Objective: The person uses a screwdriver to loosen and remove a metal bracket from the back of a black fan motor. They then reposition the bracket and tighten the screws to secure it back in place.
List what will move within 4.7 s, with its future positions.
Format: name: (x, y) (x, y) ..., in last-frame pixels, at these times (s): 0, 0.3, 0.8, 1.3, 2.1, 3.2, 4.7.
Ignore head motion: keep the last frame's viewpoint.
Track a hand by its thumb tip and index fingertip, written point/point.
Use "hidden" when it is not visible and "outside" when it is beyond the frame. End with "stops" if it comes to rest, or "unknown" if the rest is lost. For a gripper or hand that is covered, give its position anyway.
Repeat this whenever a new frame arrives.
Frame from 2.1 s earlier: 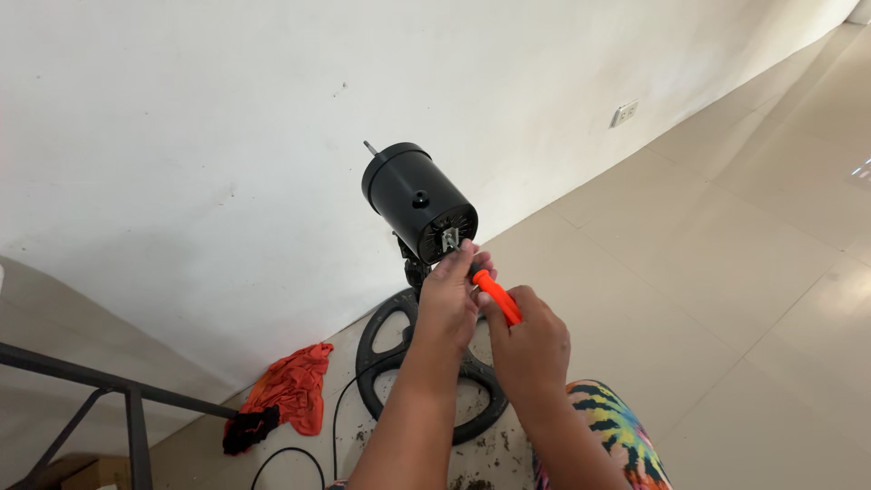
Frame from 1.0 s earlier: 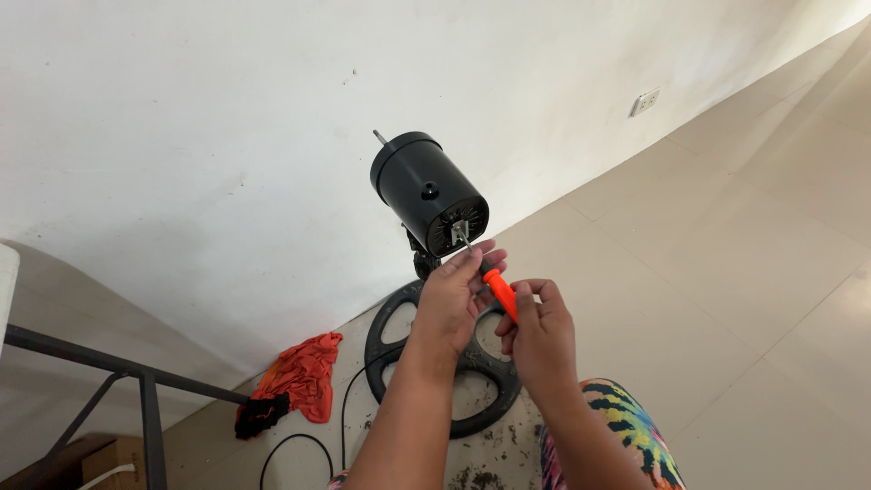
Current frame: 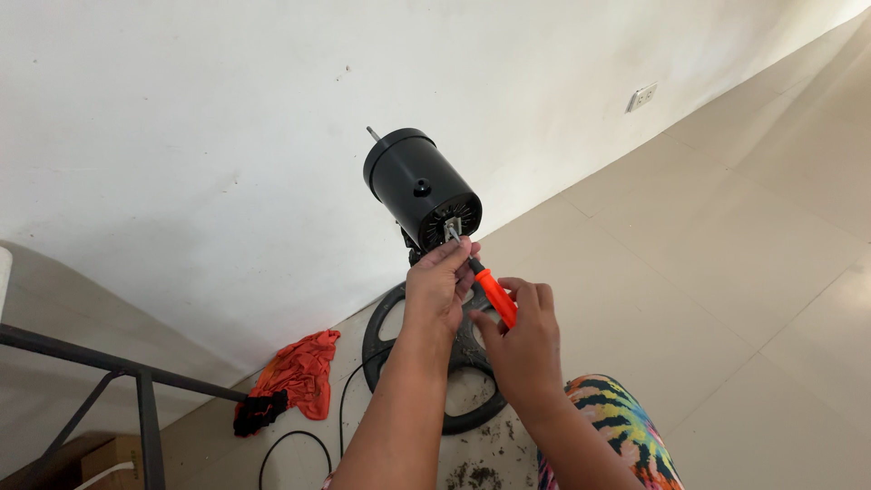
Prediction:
orange-handled screwdriver: (486, 279) (489, 277) (490, 276) (500, 275) (509, 230) (549, 260) (544, 280)
small metal bracket: (453, 229) (456, 227) (461, 225) (465, 232) (459, 233) (501, 275) (499, 297)
black fan motor on pedestal stand: (422, 189) (422, 189) (422, 189) (422, 189) (422, 189) (422, 189) (355, 164)
left hand: (464, 240)/(467, 241) (457, 240)/(470, 236) (470, 238)/(466, 237) (450, 226)/(465, 229) (445, 226)/(463, 233) (414, 243)/(449, 248) (398, 225)/(448, 205)
right hand: (476, 310)/(500, 284) (501, 292)/(507, 283) (491, 301)/(509, 281) (505, 296)/(513, 279) (464, 241)/(484, 230) (504, 276)/(526, 286) (505, 295)/(520, 305)

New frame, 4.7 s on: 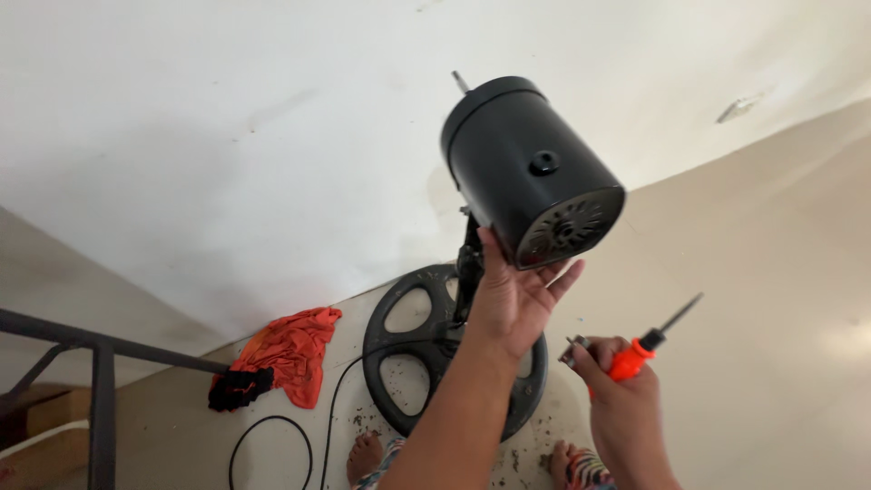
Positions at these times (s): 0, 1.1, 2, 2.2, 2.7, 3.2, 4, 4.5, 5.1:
orange-handled screwdriver: (642, 350) (599, 367) hidden hidden (562, 269) (550, 261) (551, 266) (561, 265) (564, 264)
small metal bracket: (573, 351) (543, 368) hidden hidden hidden hidden hidden hidden hidden
black fan motor on pedestal stand: (531, 171) (466, 124) (600, 159) (601, 122) (582, 124) (579, 121) (582, 119) (589, 123) (602, 127)
left hand: (482, 239)/(543, 223) (434, 179)/(518, 172) (509, 216)/(601, 206) (495, 185)/(587, 174) (471, 174)/(569, 155) (458, 171)/(551, 160) (479, 154)/(551, 161) (477, 168)/(557, 156) (487, 168)/(563, 163)
right hand: (580, 351)/(602, 372) (549, 374)/(567, 389) (638, 275)/(641, 251) (621, 245)/(622, 223) (530, 268)/(523, 247) (508, 262)/(503, 254) (505, 277)/(520, 276) (522, 260)/(511, 246) (529, 257)/(514, 247)

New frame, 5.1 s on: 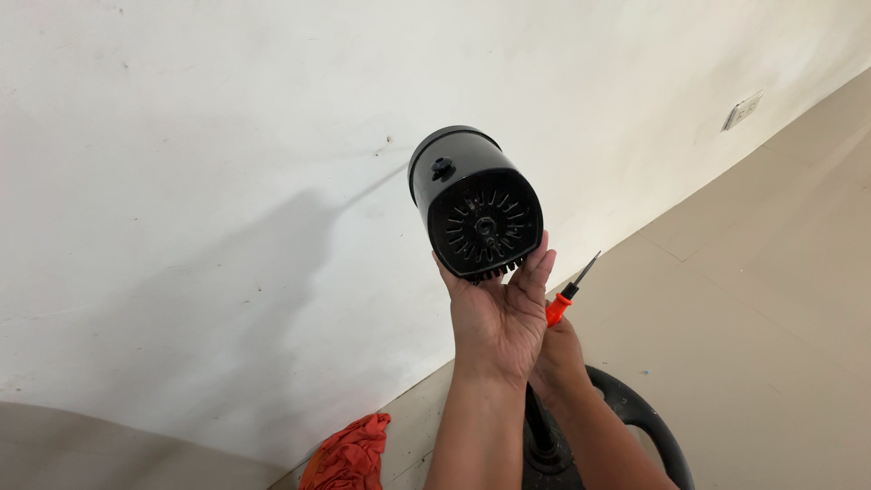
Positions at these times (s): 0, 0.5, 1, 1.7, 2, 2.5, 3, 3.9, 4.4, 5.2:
orange-handled screwdriver: (563, 299) (562, 298) (571, 297) (649, 294) (676, 313) (613, 273) (609, 222) (589, 170) (582, 154) (566, 152)
small metal bracket: hidden hidden hidden (576, 276) (576, 273) (532, 243) (521, 218) (504, 202) (510, 198) (502, 201)
black fan motor on pedestal stand: (476, 201) (467, 200) (479, 195) (484, 167) (487, 169) (487, 178) (493, 177) (488, 174) (487, 176) (473, 180)
left hand: (439, 243)/(506, 217) (443, 230)/(500, 221) (435, 236)/(507, 217) (441, 217)/(518, 198) (442, 220)/(512, 195) (443, 228)/(511, 197) (448, 228)/(514, 201) (445, 228)/(516, 192) (447, 226)/(518, 199) (506, 229)/(492, 184)
right hand: (526, 302)/(511, 295) (517, 312)/(522, 310) (528, 303)/(520, 296) (578, 282)/(599, 300) (582, 280)/(612, 305) (543, 249)/(574, 274) (531, 219)/(565, 245) (509, 202)/(554, 222) (515, 199)/(561, 208) (508, 201)/(552, 203)

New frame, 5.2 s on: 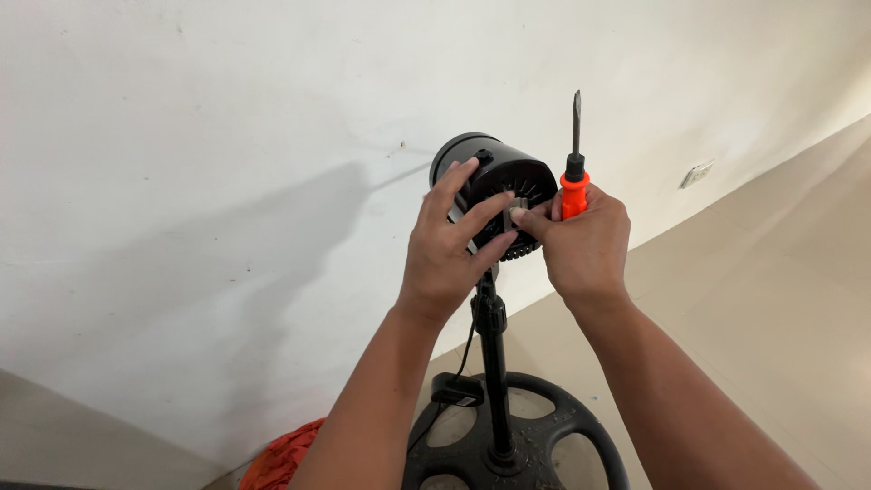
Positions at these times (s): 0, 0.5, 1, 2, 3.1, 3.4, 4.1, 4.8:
orange-handled screwdriver: (574, 180) (581, 179) (584, 249) (576, 267) (572, 249) (574, 246) (574, 245) (585, 258)
right hand: (519, 215)/(559, 220) (522, 212)/(560, 221) (548, 268)/(582, 299) (585, 276)/(591, 287) (575, 259)/(591, 251) (573, 252)/(607, 273) (575, 260)/(606, 257) (582, 276)/(598, 272)

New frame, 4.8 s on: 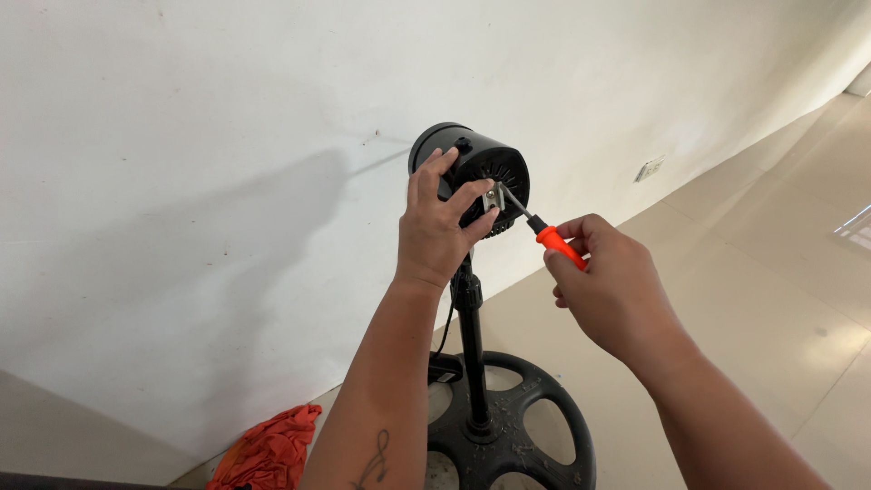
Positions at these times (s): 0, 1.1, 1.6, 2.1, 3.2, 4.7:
orange-handled screwdriver: (547, 235) (536, 231) (534, 223) stops
right hand: (546, 251)/(560, 249) (536, 243)/(529, 216) (533, 229)/(558, 239) (545, 222)/(570, 252) (536, 244)/(553, 223) (540, 232)/(564, 246)

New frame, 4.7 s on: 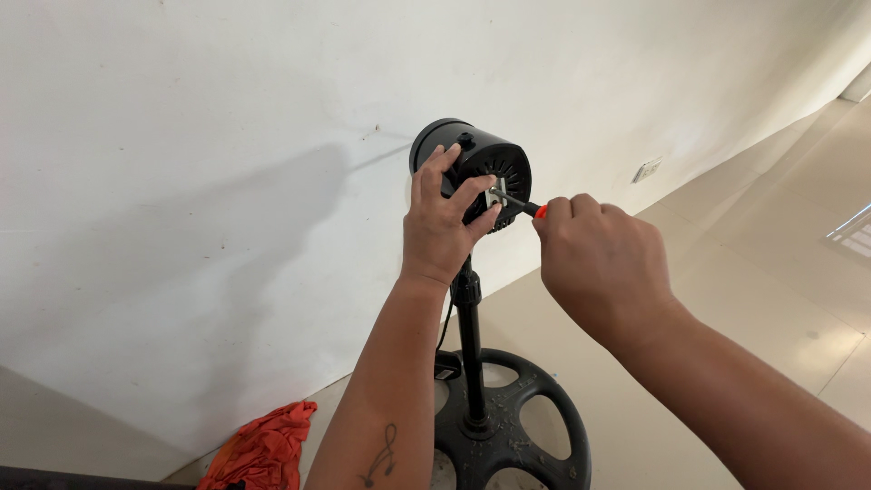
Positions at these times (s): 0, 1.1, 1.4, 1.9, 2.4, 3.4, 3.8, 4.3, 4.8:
orange-handled screwdriver: (540, 212) (559, 242) (574, 271) (592, 321) (592, 346) (591, 341) (588, 335) (582, 325) (589, 329)
small metal bracket: (495, 192) (511, 215) (524, 238) (540, 285) (545, 298) (544, 297) (543, 290) stops
black fan motor on pedestal stand: (471, 174) (480, 186) (494, 200) (508, 241) stops
left hand: (497, 209)/(491, 182) (511, 229)/(504, 204) (523, 252)/(519, 230) (537, 297)/(536, 278) (540, 307)/(537, 292) (538, 302)/(540, 293) (540, 299)/(537, 285) (535, 286)/(534, 269) (546, 303)/(477, 257)
right hand: (542, 226)/(566, 239) (573, 244)/(570, 248) (590, 273)/(589, 281) (601, 328)/(602, 319) (593, 352)/(601, 342) (591, 349)/(601, 337) (588, 350)/(600, 329) (580, 333)/(590, 317) (589, 338)/(596, 321)

